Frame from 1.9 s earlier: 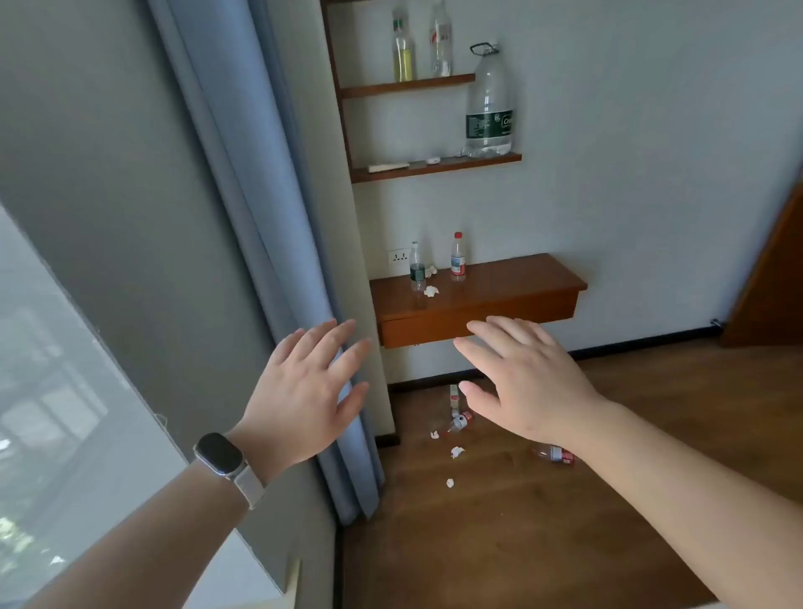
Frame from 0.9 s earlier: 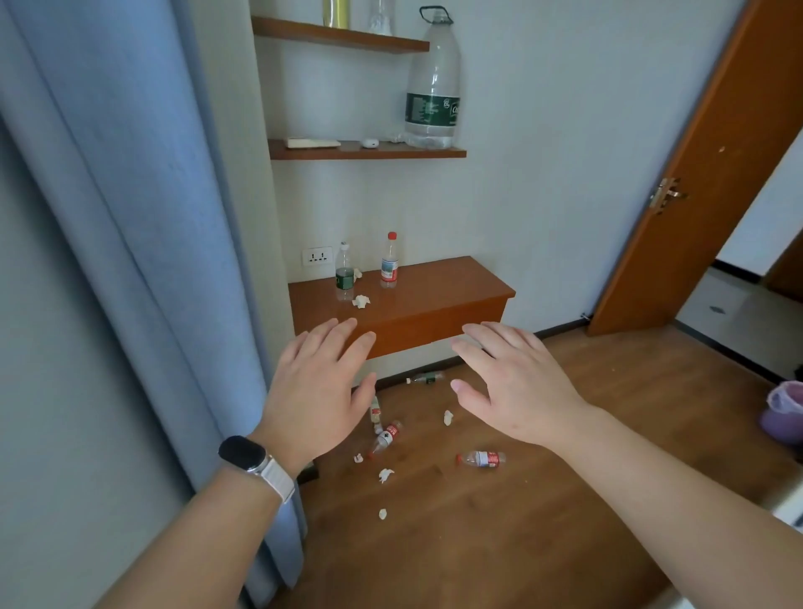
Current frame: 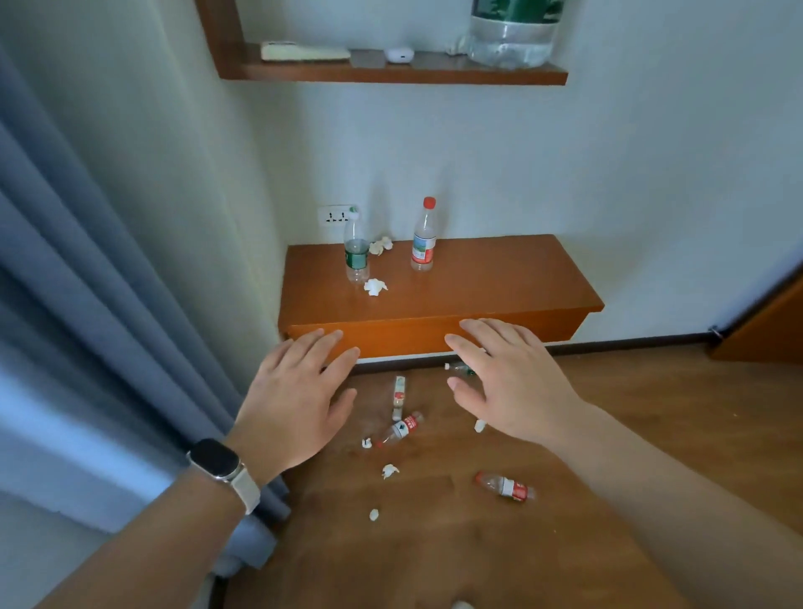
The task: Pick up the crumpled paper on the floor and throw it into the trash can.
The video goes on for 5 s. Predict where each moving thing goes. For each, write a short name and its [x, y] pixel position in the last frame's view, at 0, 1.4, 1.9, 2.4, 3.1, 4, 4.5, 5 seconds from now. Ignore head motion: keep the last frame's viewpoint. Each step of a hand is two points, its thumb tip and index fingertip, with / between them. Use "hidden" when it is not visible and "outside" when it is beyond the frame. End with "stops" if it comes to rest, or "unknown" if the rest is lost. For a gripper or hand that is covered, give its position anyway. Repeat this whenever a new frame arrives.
small crumpled paper ball: [374, 515] [374, 515] [374, 515] [377, 513] [362, 499] [355, 356] [461, 299] [684, 290]
crumpled white tissue: [390, 471] [390, 471] [390, 471] [390, 475] [394, 462] [401, 339] [517, 289] [766, 298]
left hand: [356, 384]/[351, 354] [359, 438]/[352, 425] [374, 515]/[369, 499] [377, 515]/[375, 507] [362, 499]/[360, 498] [354, 358]/[354, 353] [462, 299]/[463, 295] [683, 291]/[683, 286]
right hand: [452, 382]/[453, 344] [396, 416]/[391, 405] [397, 468]/[385, 459] [395, 477]/[388, 472] [396, 465]/[390, 461] [399, 344]/[394, 336] [514, 293]/[512, 285] [760, 301]/[755, 293]

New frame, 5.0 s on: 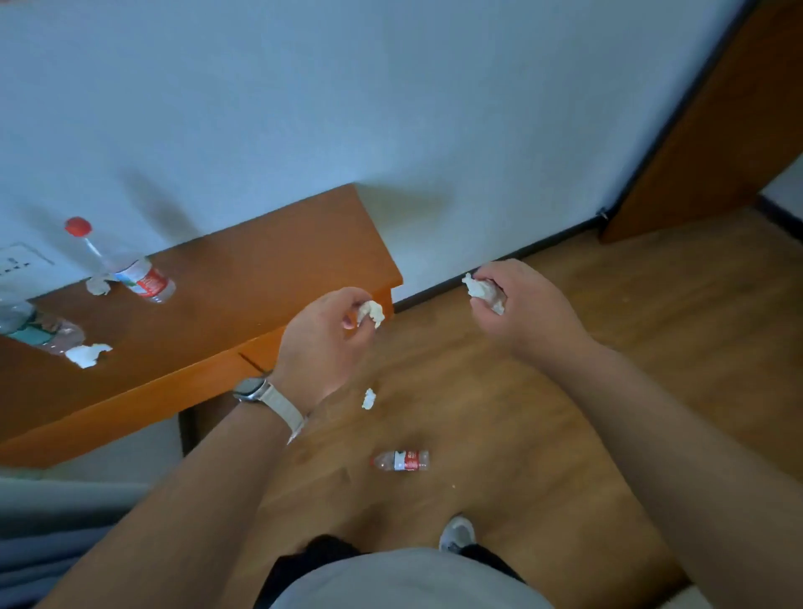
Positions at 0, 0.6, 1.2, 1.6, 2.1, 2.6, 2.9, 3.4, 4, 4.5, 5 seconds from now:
small crumpled paper ball: [371, 313] [786, 263] outside outside outside outside outside outside outside outside outside
crumpled white tissue: [484, 293] outside outside outside outside outside outside outside outside outside outside
left hand: [369, 315]/[373, 304] [741, 273]/[745, 268] outside outside outside outside outside outside outside outside outside
right hand: [475, 300]/[473, 285] outside outside outside outside outside outside outside outside outside outside

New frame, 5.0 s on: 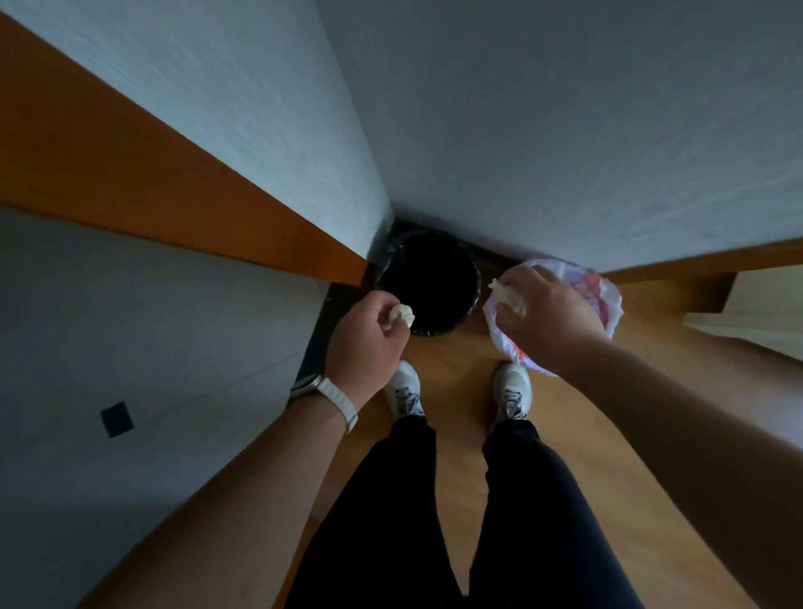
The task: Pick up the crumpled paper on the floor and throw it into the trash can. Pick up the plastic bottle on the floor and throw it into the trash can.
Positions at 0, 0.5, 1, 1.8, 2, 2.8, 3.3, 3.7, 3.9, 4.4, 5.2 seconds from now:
small crumpled paper ball: [400, 315] [407, 307] [420, 309] hidden hidden hidden hidden hidden hidden hidden hidden
crumpled white tissue: [507, 296] [426, 315] [410, 344] [410, 344] [410, 344] hidden hidden hidden hidden hidden hidden
left hand: [405, 317]/[401, 307] [409, 306]/[405, 305] [410, 312]/[405, 297] [418, 300]/[423, 250] [462, 307]/[473, 227] unknown
right hand: [500, 301]/[500, 275] [461, 312]/[463, 296] [466, 315]/[469, 301] [536, 310]/[558, 262] [689, 350]/[733, 263] unknown

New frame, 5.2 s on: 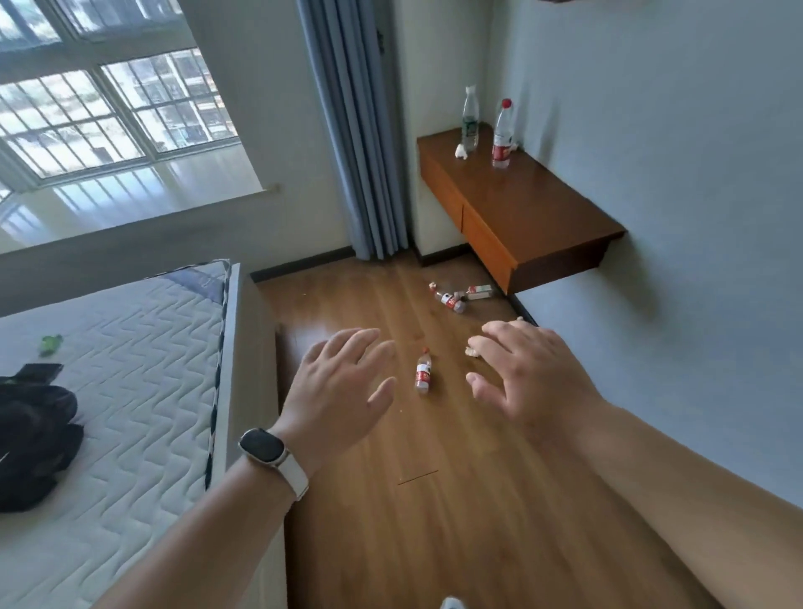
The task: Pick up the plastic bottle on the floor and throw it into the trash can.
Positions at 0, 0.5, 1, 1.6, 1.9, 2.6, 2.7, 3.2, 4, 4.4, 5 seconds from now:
red-capped plastic bottle: [424, 372] [424, 372] [424, 372] [424, 372] [424, 372] [424, 372] [424, 372] [433, 368] [478, 349] [472, 352] [439, 349]
green-label plastic bottle: [527, 338] [527, 338] [527, 338] [527, 338] [527, 338] [527, 338] [527, 338] [527, 338] [527, 337] [519, 334] [466, 327]
left hand: [390, 381]/[387, 350] [419, 298]/[419, 280] [432, 230]/[432, 227] [429, 254]/[425, 254] [441, 303]/[435, 299] [437, 365]/[431, 360] [435, 366]/[425, 360] [442, 371]/[428, 361] [482, 356]/[470, 343] [477, 359]/[463, 346] [448, 353]/[438, 346]
right hand: [476, 373]/[481, 349] [491, 295]/[498, 286] [478, 221]/[483, 219] [459, 249]/[458, 252] [464, 293]/[462, 295] [473, 355]/[473, 351] [477, 354]/[476, 349] [499, 354]/[502, 348] [526, 350]/[537, 343] [520, 350]/[527, 344] [469, 345]/[473, 338]

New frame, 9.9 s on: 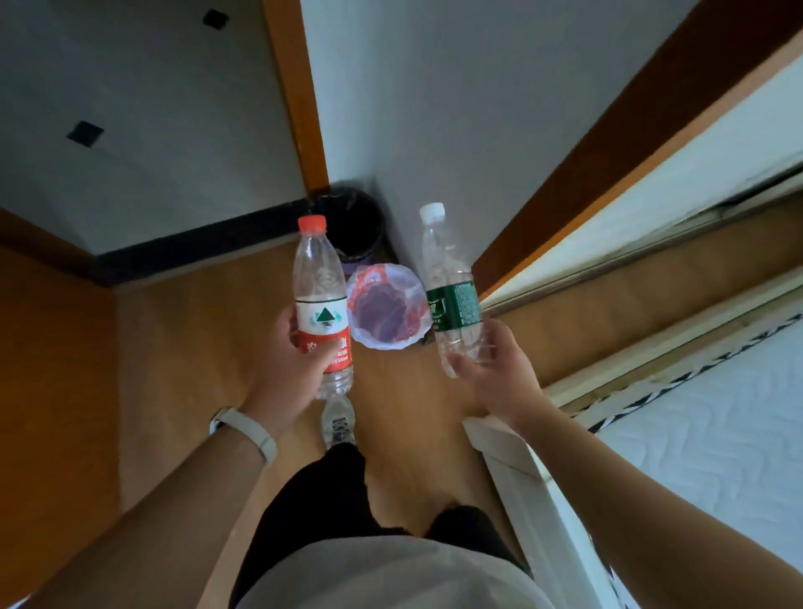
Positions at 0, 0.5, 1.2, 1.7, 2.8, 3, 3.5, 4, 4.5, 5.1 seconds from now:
red-capped plastic bottle: [322, 309] [318, 252] [368, 286] [369, 297] [369, 297] hidden hidden hidden hidden hidden
green-label plastic bottle: [452, 294] [385, 213] [387, 273] [377, 278] [377, 278] hidden hidden hidden hidden hidden
left hand: [346, 341]/[324, 307] [330, 273]/[317, 252] [373, 302]/[365, 285] [360, 310]/[353, 292] [260, 241]/[256, 201] [252, 244]/[240, 199] [234, 366]/[185, 323] outside outside unknown
right hand: [448, 355]/[467, 332] [400, 285]/[421, 272] [393, 312]/[405, 301] [392, 308]/[398, 300] [315, 228]/[323, 212] [311, 211]/[313, 191] [289, 294]/[249, 258] outside outside unknown

